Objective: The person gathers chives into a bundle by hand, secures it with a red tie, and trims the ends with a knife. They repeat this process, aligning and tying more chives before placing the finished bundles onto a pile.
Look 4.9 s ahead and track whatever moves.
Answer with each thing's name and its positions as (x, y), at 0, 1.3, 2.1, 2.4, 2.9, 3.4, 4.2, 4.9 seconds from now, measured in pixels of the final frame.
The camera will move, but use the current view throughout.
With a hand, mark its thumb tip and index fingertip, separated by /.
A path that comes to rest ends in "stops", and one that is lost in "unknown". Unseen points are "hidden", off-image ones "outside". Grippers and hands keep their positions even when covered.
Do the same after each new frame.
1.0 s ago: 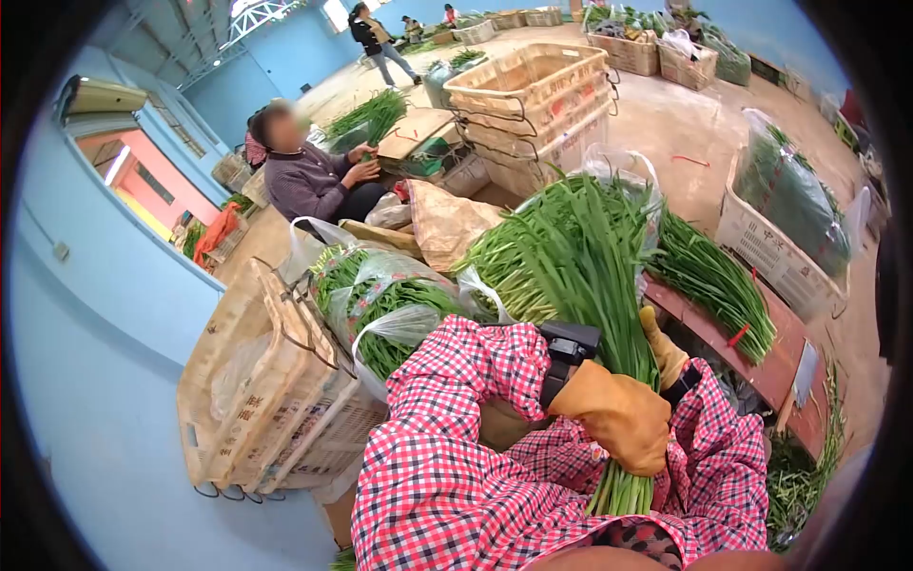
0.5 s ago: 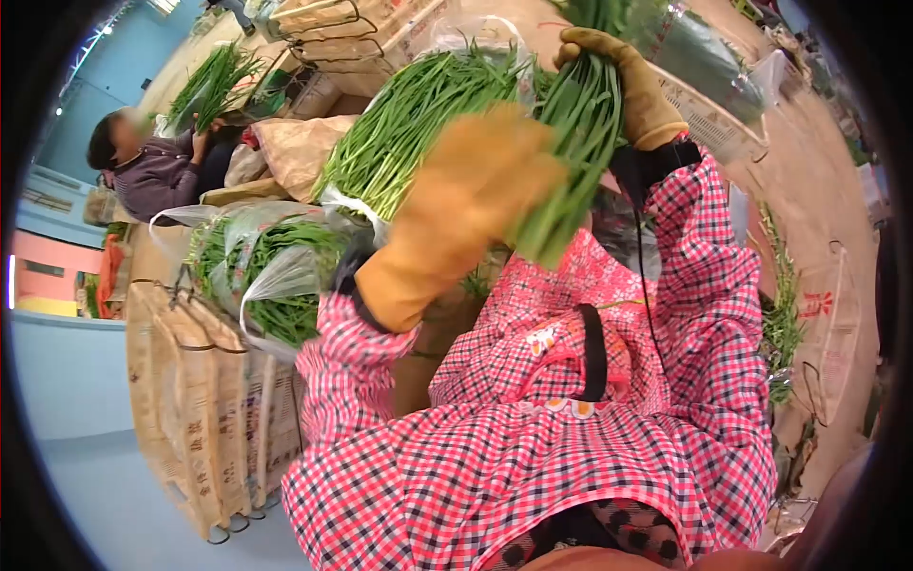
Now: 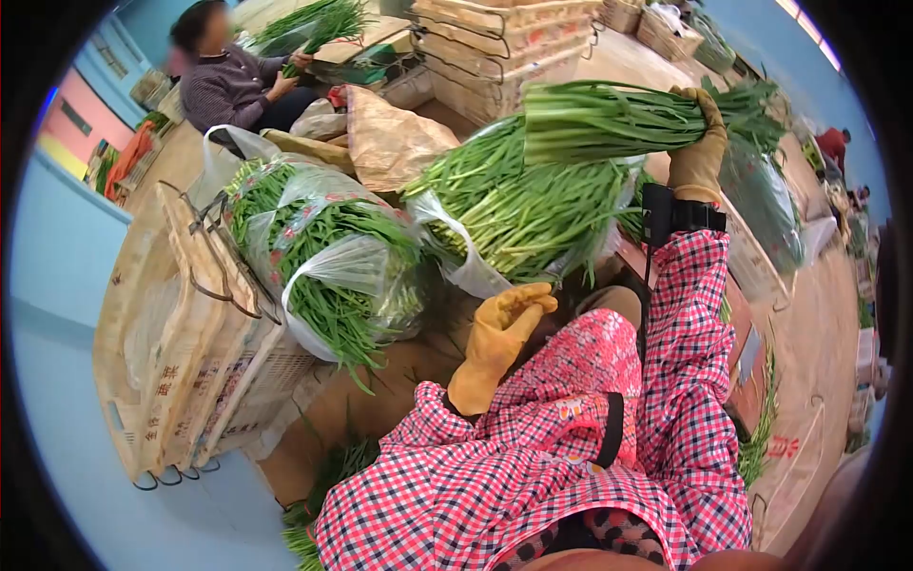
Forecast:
bunch of loose green chives: (649, 120) (646, 222) (806, 281) (813, 321) (784, 323) (780, 323) (774, 342) (787, 348)
left hand: (538, 309)/(544, 286) (474, 193)/(501, 170) (779, 310)/(796, 283) (789, 346)/(792, 334) (764, 346)/(785, 334) (780, 345)/(791, 330) (783, 306)/(789, 280) (807, 375)/(822, 357)
right hand: (703, 99)/(694, 93) (668, 197)/(699, 158) (791, 274)/(809, 262) (809, 310)/(816, 304) (766, 333)/(770, 321) (784, 306)/(801, 299) (812, 319)/(816, 317) (832, 303)/(844, 290)

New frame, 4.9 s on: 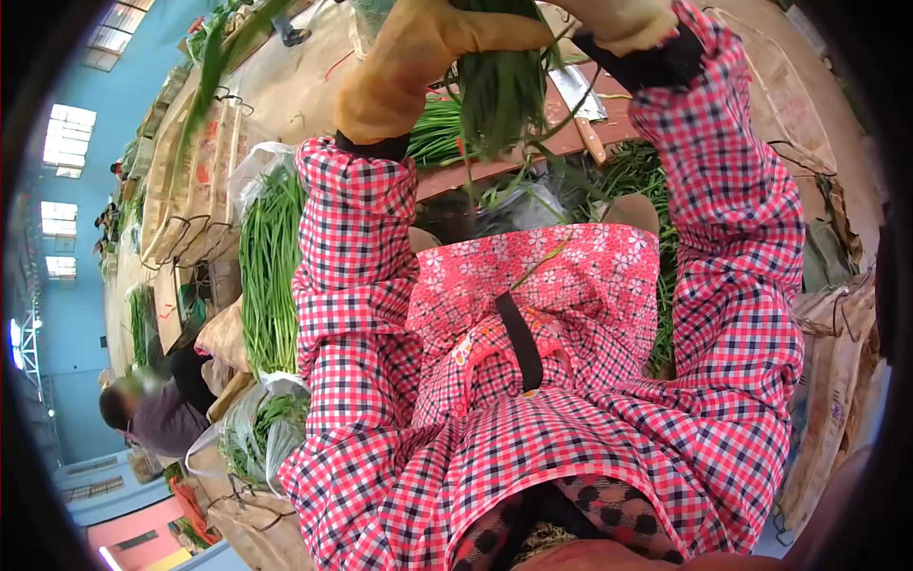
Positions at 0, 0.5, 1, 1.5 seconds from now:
bunch of loose green chives: (502, 57) (355, 63) (351, 81) (341, 83)
left hand: (545, 32)/outside (300, 4)/(329, 7) (249, 40)/(275, 47) (228, 69)/(248, 68)
right hand: outside (523, 200)/(480, 96) (512, 196)/(507, 184) (614, 207)/(617, 166)

